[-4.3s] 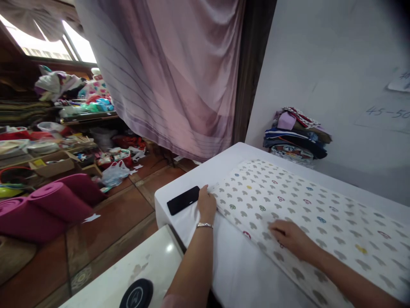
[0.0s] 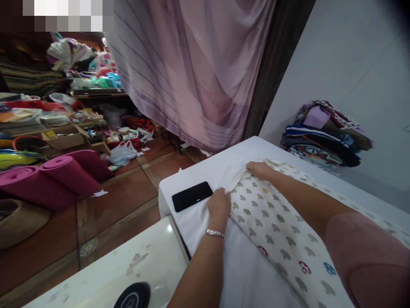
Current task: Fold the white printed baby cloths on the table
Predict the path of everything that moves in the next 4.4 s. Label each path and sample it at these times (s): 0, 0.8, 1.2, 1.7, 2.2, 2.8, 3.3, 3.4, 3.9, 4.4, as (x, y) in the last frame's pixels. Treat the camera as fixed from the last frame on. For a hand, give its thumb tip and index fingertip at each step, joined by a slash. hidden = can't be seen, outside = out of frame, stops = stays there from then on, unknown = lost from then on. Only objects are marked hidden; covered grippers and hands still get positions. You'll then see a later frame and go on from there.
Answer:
white mushroom-print baby cloth: (298, 238) (299, 239) (299, 238) (299, 240) (295, 240) (305, 229) (303, 229) (304, 229) (294, 223) (306, 231)
right hand: (250, 171)/(247, 172) (247, 172)/(240, 170) (242, 177)/(239, 177) (242, 177)/(240, 178) (240, 176)/(236, 177) (274, 165)/(273, 162) (275, 167)/(272, 168) (277, 165)/(273, 165) (275, 157)/(272, 156) (281, 168)/(276, 165)

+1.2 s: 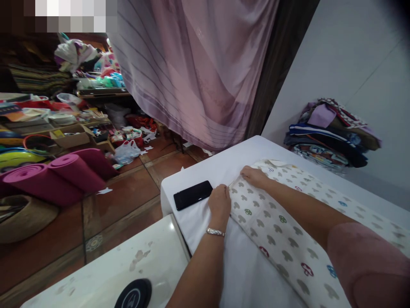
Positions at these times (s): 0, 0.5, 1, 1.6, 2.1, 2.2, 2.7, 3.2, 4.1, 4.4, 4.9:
white mushroom-print baby cloth: (301, 240) (301, 241) (298, 241) (308, 231) (306, 230) (307, 230) (297, 224) (309, 232) (305, 229) (305, 229) (316, 234)
right hand: (244, 176)/(241, 177) (244, 177)/(242, 178) (242, 175)/(238, 177) (277, 164)/(275, 162) (278, 167)/(275, 168) (280, 165)/(276, 165) (278, 157)/(275, 156) (283, 168)/(279, 164) (276, 166)/(274, 165) (280, 159)/(277, 158) (307, 145)/(302, 144)

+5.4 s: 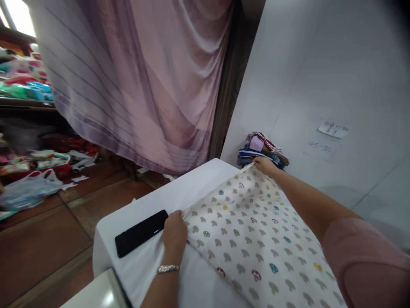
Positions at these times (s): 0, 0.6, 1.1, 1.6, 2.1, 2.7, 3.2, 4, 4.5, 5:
white mushroom-print baby cloth: (269, 244) (259, 240) (249, 237) (249, 241) (249, 240) (249, 240) (251, 240) (249, 241) stops
right hand: (256, 163)/(252, 164) (245, 165)/(244, 163) unknown

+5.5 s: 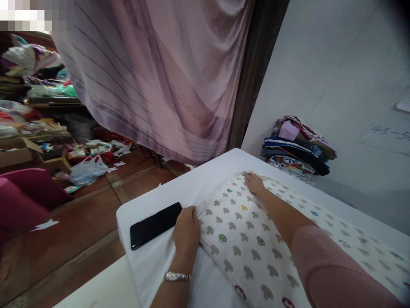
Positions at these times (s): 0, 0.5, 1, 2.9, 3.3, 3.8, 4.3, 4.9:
white mushroom-print baby cloth: (279, 244) (317, 265) outside outside (355, 303) (317, 268) (361, 293) outside
left hand: (193, 210)/(196, 208) (193, 210)/(196, 206) (190, 211)/(193, 206) (270, 212)/(267, 203) (267, 204)/(263, 198) (248, 173)/(243, 169) (266, 192)/(271, 190) (308, 279)/(301, 277)
right hand: (246, 178)/(244, 175) (259, 219)/(255, 206) outside unknown

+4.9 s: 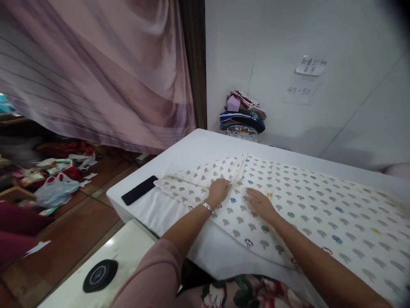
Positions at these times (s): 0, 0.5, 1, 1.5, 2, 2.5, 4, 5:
white mushroom-print baby cloth: (291, 210) (299, 213) (306, 213) (304, 216) (305, 216) (302, 211) (300, 201) (297, 198)
left hand: (230, 185)/(230, 187) (237, 199)/(236, 202) (240, 198)/(239, 203) (239, 203)/(239, 205) (237, 205)/(240, 203) (234, 203)/(237, 201) (231, 215)/(235, 213) (231, 216)/(235, 215)
right hand: (247, 198)/(245, 192) (240, 197)/(238, 197) (240, 200)/(237, 197) (240, 203)/(236, 199) (240, 204)/(236, 200) (241, 182)/(238, 185) (247, 178)/(248, 180) (246, 187)/(248, 189)

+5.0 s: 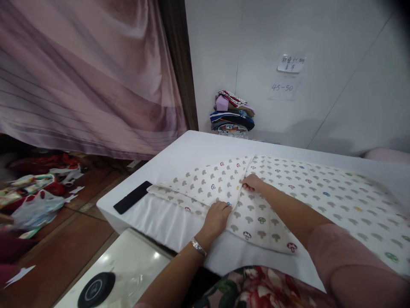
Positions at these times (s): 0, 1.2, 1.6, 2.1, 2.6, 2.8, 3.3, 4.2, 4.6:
white mushroom-print baby cloth: (288, 188) (262, 194) (257, 191) (238, 197) (221, 183) (214, 183) (208, 186) stops
left hand: (228, 212)/(232, 212) (230, 210)/(232, 205) (211, 194)/(211, 190) (181, 183)/(183, 181) (174, 171)/(170, 171) (172, 173)/(168, 171) (166, 177)/(168, 173) stops
right hand: (241, 183)/(243, 185) (229, 202)/(231, 205) (226, 187)/(230, 191) (220, 144)/(216, 143) (204, 127)/(201, 127) (202, 133)/(199, 134) (202, 144)/(200, 144) (194, 152)/(191, 151) (194, 151)/(192, 152)

